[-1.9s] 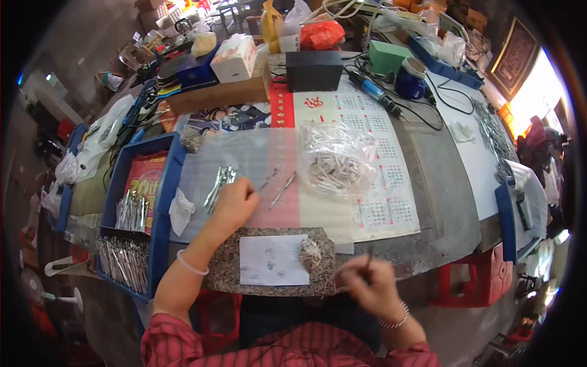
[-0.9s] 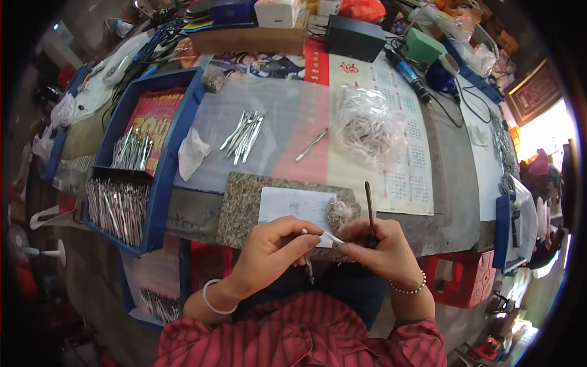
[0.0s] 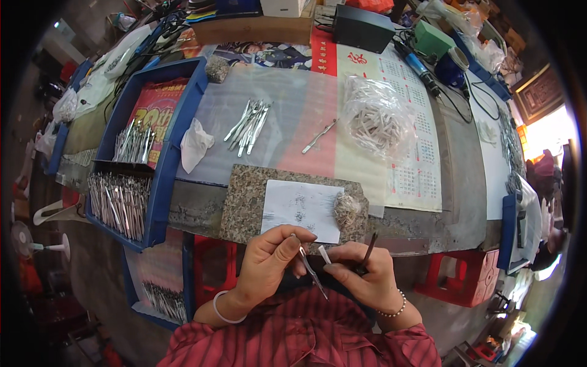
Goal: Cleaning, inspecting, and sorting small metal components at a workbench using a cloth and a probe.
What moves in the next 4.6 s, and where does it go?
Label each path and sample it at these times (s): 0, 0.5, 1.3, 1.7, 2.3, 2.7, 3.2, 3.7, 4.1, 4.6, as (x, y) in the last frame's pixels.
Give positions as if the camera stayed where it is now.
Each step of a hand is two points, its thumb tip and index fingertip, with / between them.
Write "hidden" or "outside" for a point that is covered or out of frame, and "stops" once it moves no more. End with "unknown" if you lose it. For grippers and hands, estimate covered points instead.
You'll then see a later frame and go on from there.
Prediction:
small hammer with thin dark handle: (366, 257) (339, 279) (308, 282) (359, 275) (285, 226) (290, 235) (328, 233) (376, 243) (355, 247) (345, 254)
slim silver metal tweezer piece: (311, 269) (307, 263) (287, 247) (285, 221) (262, 218) (267, 220) (274, 222) (287, 224) (235, 120) (241, 119)
small white insert strip: (325, 255) (307, 254) (291, 246) hidden hidden hidden hidden hidden hidden hidden
left hand: (295, 239)/(311, 236) (296, 243)/(313, 241) (280, 246)/(281, 237) (271, 227)/(271, 220) (261, 227)/(259, 217) (261, 229)/(259, 220) (261, 229)/(258, 222) (257, 225)/(253, 219) (218, 136)/(216, 136) (228, 138)/(229, 133)
right hand: (331, 266)/(330, 254) (324, 271)/(317, 258) (315, 262)/(304, 243) (325, 245)/(321, 226) (259, 226)/(266, 215) (262, 234)/(268, 219) (302, 235)/(302, 225) (364, 239)/(345, 243) (337, 250)/(330, 251) (329, 256)/(329, 253)

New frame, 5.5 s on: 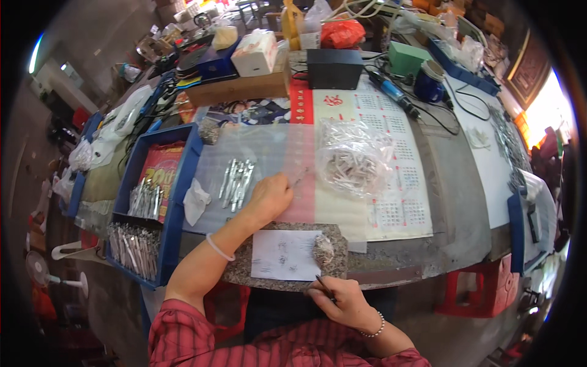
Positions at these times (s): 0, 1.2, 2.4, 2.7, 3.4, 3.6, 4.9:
small hammer with thin dark handle: (324, 287) (348, 258) (294, 305) (292, 275) (259, 263) (264, 271) (355, 266)
slim silver metal tweezer piece: (295, 183) (290, 295) (275, 281) (271, 262) (254, 260) (266, 265) (216, 182)
small white insert strip: hidden (311, 279) (275, 279) hidden hidden hidden hidden
left hand: (289, 189)/(283, 187) (280, 270)/(293, 270) (265, 280)/(262, 274) (263, 267)/(258, 261) (252, 270)/(251, 261) (255, 271)/(251, 262) (214, 204)/(214, 204)
right hand: (316, 292)/(315, 288) (322, 284)/(315, 273) (288, 290)/(284, 273) (282, 276)/(286, 252) (241, 265)/(248, 254) (258, 273)/(263, 255) (344, 274)/(329, 279)

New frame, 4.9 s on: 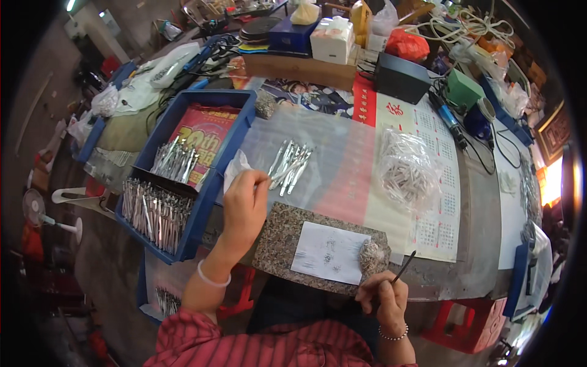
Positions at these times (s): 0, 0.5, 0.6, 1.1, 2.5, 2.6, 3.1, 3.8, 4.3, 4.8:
small hammer with thin dark handle: (396, 276) (376, 285) (377, 286) (386, 285) (394, 270) (394, 270) (393, 271) (393, 271) (371, 279) (365, 286)
bunch of silver metal tweezer pieces: hidden hidden hidden hidden hidden (222, 181) (224, 173) (259, 114) (338, 175) (345, 175)
left hand: (264, 183)/(263, 183) (281, 162)/(274, 150) (289, 165)/(279, 150) (283, 186)/(276, 171) (236, 188)/(232, 186) (232, 192)/(237, 186) (230, 190)/(238, 184) (285, 107)/(286, 107) (348, 178)/(347, 175) (315, 183)/(316, 174)
right hand: (386, 282)/(367, 285) (359, 290)/(351, 290) (359, 291)/(352, 290) (370, 284)/(359, 286) (377, 277)/(367, 284) (377, 276)/(365, 284) (375, 276)/(364, 282) (376, 274)/(365, 280) (355, 283)/(350, 285) (353, 285)/(349, 286)

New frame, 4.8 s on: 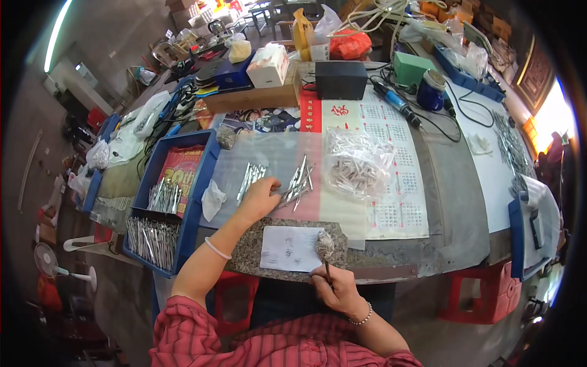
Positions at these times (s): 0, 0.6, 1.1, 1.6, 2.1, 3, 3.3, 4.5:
small hammer with thin dark handle: (327, 274) (385, 246) (343, 168) (356, 167) (347, 306) (336, 301) (318, 306) (295, 254)
slim silver metal tweezer piece: (288, 194) (261, 219) (275, 290) (279, 295) (309, 301) (295, 291) (292, 289) (273, 251)
small white insert strip: hidden hidden hidden hidden (322, 288) (299, 286) (291, 283) hidden
left hand: (277, 195)/(277, 187) (252, 218)/(250, 208) (258, 288)/(260, 274) (269, 279)/(278, 275) (308, 275)/(317, 279) (278, 271)/(296, 274) (277, 271)/(295, 274) (262, 257)/(259, 249)
right hand: (316, 275)/(313, 276) (367, 243)/(358, 240) (350, 179)/(353, 178) (349, 189)/(353, 186) (323, 291)/(325, 284) (315, 294)/(310, 286) (307, 299)/(301, 289) (275, 255)/(278, 248)

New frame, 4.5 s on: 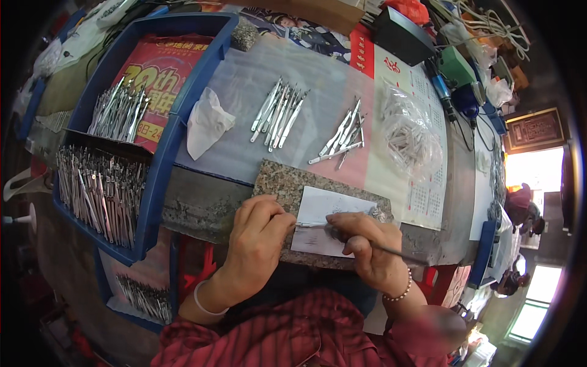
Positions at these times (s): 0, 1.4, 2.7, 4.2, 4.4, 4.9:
small hammer with thin dark handle: (376, 247) (402, 256) (388, 264) (440, 171) (404, 140) (409, 159)
slim silver metal tweezer piece: (312, 225) (318, 223) (273, 99) (256, 108) stops
slim silver metal tweezer piece: (336, 153) (336, 153) (336, 153) (302, 285) (312, 300) (307, 292)
left hand: (287, 228)/(292, 219) (284, 224)/(287, 220) (247, 120)/(243, 119) (280, 276)/(274, 274) (293, 300)/(286, 287) (300, 282)/(306, 271)
right hand: (340, 242)/(339, 229) (390, 249)/(366, 234) (370, 266)/(364, 266) (425, 186)/(425, 182) (408, 155)/(408, 155) (406, 180)/(409, 179)

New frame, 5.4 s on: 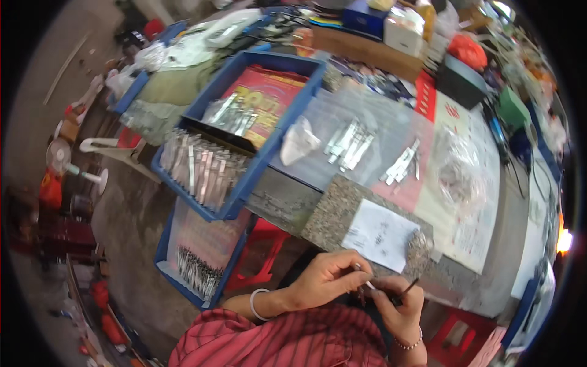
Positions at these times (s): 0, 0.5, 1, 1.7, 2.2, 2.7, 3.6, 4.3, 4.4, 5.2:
small hammer with thin dark handle: (404, 292) (383, 305) (390, 317) (375, 316) (375, 322) (363, 324) (410, 277) (411, 269) (403, 273) (420, 264)
slim silver metal tweezer piece: (361, 280) (363, 278) (365, 277) (353, 280) (339, 276) (337, 272) (373, 248) (363, 231) (358, 230) (365, 233)
small white insert strip: (371, 286) (361, 278) (364, 276) (351, 278) (347, 281) (341, 275) (373, 249) hidden hidden hidden
right hand: (370, 292)/(375, 284) (368, 294)/(373, 280) (373, 293)/(380, 280) (360, 295)/(362, 282) (356, 296)/(357, 281) (346, 295)/(349, 277) (390, 268)/(398, 246) (373, 256)/(381, 236) (360, 255)/(368, 234) (407, 251)/(397, 247)

